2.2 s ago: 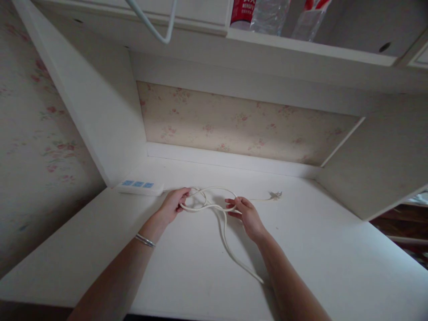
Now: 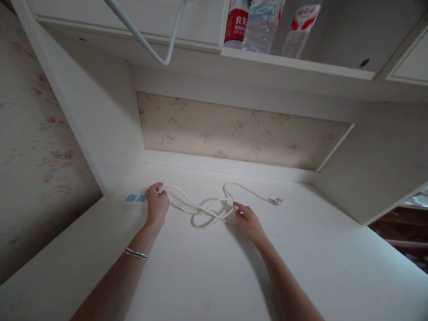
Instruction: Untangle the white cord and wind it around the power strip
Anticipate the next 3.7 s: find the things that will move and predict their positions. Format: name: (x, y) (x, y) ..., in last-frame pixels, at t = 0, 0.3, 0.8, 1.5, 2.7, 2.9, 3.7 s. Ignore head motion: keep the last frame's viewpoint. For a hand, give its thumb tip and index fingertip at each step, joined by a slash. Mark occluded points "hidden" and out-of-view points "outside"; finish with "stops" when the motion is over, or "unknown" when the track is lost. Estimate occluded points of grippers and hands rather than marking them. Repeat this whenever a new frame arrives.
white power cord with plug: (207, 210) (208, 213) (214, 207) (214, 205) (220, 210) stops
left hand: (163, 191)/(162, 184) (169, 195)/(169, 177) (226, 234)/(232, 220) (199, 204)/(186, 216) (212, 249)/(213, 259) (187, 286)/(195, 290) (211, 252)/(223, 241)
right hand: (238, 212)/(233, 204) (236, 218)/(229, 213) (232, 213)/(227, 210) (244, 208)/(241, 204) (251, 209)/(246, 205) (252, 209)/(247, 205) (246, 207)/(243, 204)

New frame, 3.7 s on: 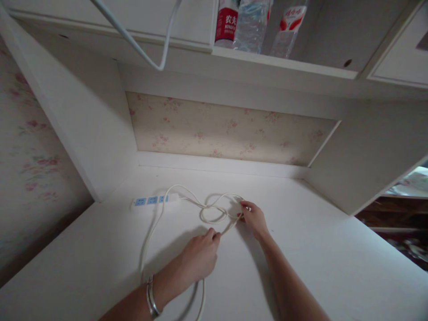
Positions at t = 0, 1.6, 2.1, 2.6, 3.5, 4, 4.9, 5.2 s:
white power cord with plug: (215, 210) (226, 205) (221, 190) (223, 192) (218, 218) (223, 228) (214, 215) (211, 205)
left hand: (209, 252)/(221, 240) (206, 181)/(208, 178) (204, 205)/(207, 199) (213, 199)/(209, 199) (200, 209)/(203, 218) (207, 216)/(206, 226) (197, 204)/(198, 208) (199, 206)/(201, 208)
right hand: (242, 205)/(239, 203) (293, 130)/(288, 129) unknown

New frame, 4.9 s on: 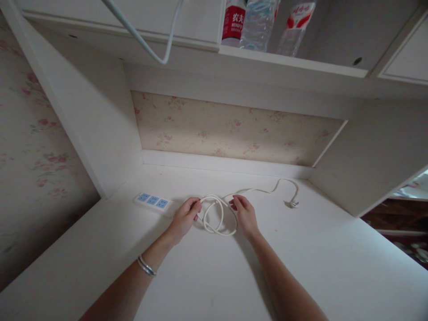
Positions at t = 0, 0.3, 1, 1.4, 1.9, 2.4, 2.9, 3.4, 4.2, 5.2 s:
white power cord with plug: (218, 214) (216, 203) (212, 207) (219, 207) (213, 214) (218, 213) (216, 212) (213, 221) (211, 224) (210, 209)
left hand: (201, 202)/(202, 206) (204, 204)/(205, 206) (205, 203)/(206, 211) (194, 197)/(195, 206) (198, 201)/(198, 210) (203, 204)/(203, 213) (206, 206)/(207, 211) (206, 206)/(205, 212) (215, 215)/(215, 217) (207, 205)/(207, 213)
right hand: (236, 198)/(233, 197) (213, 217)/(211, 213) (214, 220)/(210, 225) (265, 216)/(262, 234) (232, 232)/(229, 245) (208, 240)/(202, 234) (218, 268)/(208, 265) (216, 220)/(214, 226) (216, 211)/(219, 208) (219, 222)/(213, 226)

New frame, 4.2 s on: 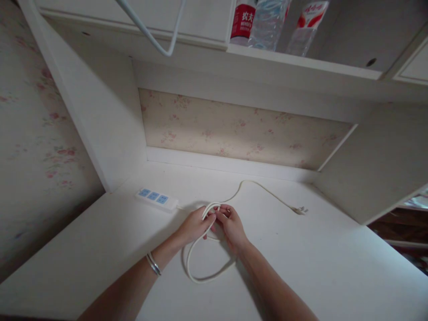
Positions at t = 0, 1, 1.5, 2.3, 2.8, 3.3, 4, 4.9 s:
white power cord with plug: (211, 223) (211, 208) (212, 205) (219, 208) (219, 216) (219, 208) (236, 229) (228, 219)
left hand: (216, 214)/(215, 217) (208, 204)/(208, 212) (214, 211)/(215, 219) (209, 204)/(211, 209) (208, 204)/(211, 208) (210, 206)/(211, 210) (186, 189)/(185, 198) (201, 234)/(197, 240)
right hand: (217, 210)/(220, 208) (220, 221)/(214, 225) (221, 206)/(219, 203) (221, 211)/(215, 212) (222, 231)/(216, 233) (213, 228)/(206, 206) (335, 180)/(334, 167) (274, 184)/(277, 178)

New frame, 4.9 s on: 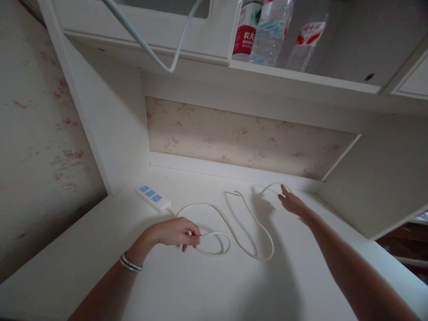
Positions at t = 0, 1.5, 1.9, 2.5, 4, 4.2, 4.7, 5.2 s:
white power strip with blue sockets: (153, 197) (153, 197) (153, 197) (152, 194) (194, 236) (195, 243) (198, 251) (194, 229)
white power cord with plug: (229, 228) (238, 213) (238, 209) (243, 205) (255, 215) (255, 215) (258, 214) (250, 213)
left hand: (200, 242)/(196, 249) (206, 222)/(203, 231) (200, 209)/(201, 209) (149, 203)/(154, 186) (203, 249)/(204, 227) (210, 263)/(204, 236) (211, 274)/(212, 242) (206, 239)/(206, 211)
right hand: (276, 193)/(279, 187) (317, 221)/(318, 227) (257, 204)/(254, 198) (182, 223)/(185, 219) (197, 249)/(211, 247) (204, 241)/(216, 238) (212, 227)/(217, 229) unknown

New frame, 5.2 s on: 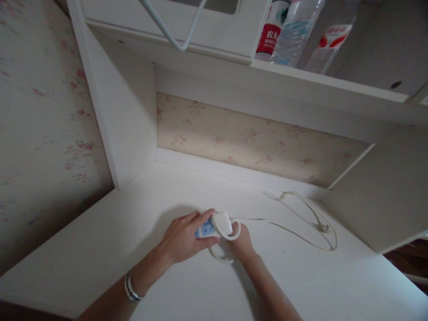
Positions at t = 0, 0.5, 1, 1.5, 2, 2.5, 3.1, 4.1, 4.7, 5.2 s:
white power strip with blue sockets: (204, 229) (175, 201) (195, 221) (215, 265) (210, 250) (188, 209) (217, 231) (213, 219) (219, 227) (242, 289)
white power cord with plug: (257, 216) (248, 213) (250, 204) (246, 204) (242, 204) (241, 208) (230, 228) hidden (230, 229) (247, 288)
left hand: (213, 239)/(213, 210) (188, 199)/(180, 184) (204, 226)/(203, 204) (224, 288)/(225, 255) (219, 275)/(221, 233) (201, 216)/(194, 190) (214, 236)/(226, 214) (214, 230)/(223, 193) (211, 235)/(222, 219) (235, 312)/(244, 271)

